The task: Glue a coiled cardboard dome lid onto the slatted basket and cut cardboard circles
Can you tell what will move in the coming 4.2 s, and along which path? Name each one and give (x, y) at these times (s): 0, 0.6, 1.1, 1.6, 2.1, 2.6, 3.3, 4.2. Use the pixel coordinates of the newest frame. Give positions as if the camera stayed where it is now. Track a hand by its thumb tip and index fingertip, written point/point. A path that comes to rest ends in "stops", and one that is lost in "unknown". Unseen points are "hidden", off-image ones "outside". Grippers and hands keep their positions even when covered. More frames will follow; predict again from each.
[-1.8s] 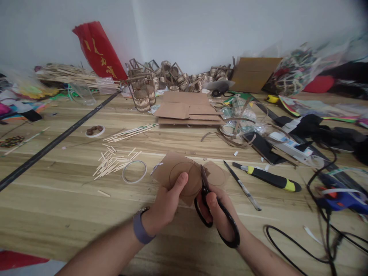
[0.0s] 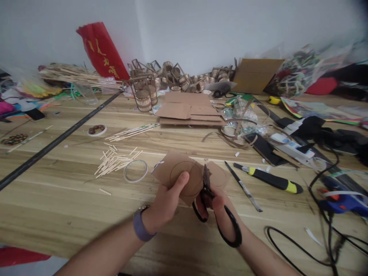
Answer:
right hand: (221, 199)/(198, 203) (216, 193)/(198, 202) (213, 191)/(201, 206) (213, 192)/(203, 208) (213, 192)/(204, 208) (212, 190)/(204, 208) (214, 193)/(199, 203) (216, 191)/(199, 203)

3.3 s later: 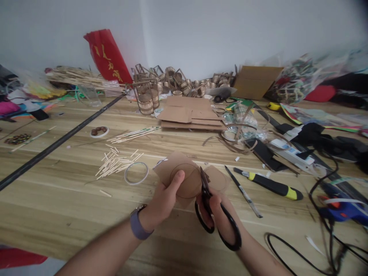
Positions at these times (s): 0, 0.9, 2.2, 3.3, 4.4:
left hand: (183, 169)/(184, 168) (185, 172)/(187, 170) (189, 174)/(189, 167) (189, 175)/(190, 170) (187, 169)/(188, 163)

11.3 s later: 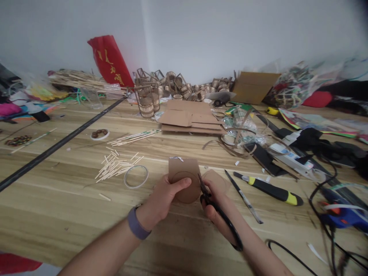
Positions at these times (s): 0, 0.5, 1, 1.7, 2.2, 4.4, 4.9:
left hand: (193, 180)/(192, 173) (194, 181)/(192, 174) (194, 181)/(192, 174) (192, 179)/(190, 174) (194, 180)/(191, 175) (194, 182)/(193, 178) (196, 185)/(197, 181)
right hand: (205, 208)/(196, 181) (204, 205)/(194, 182) (202, 201)/(194, 184) stops

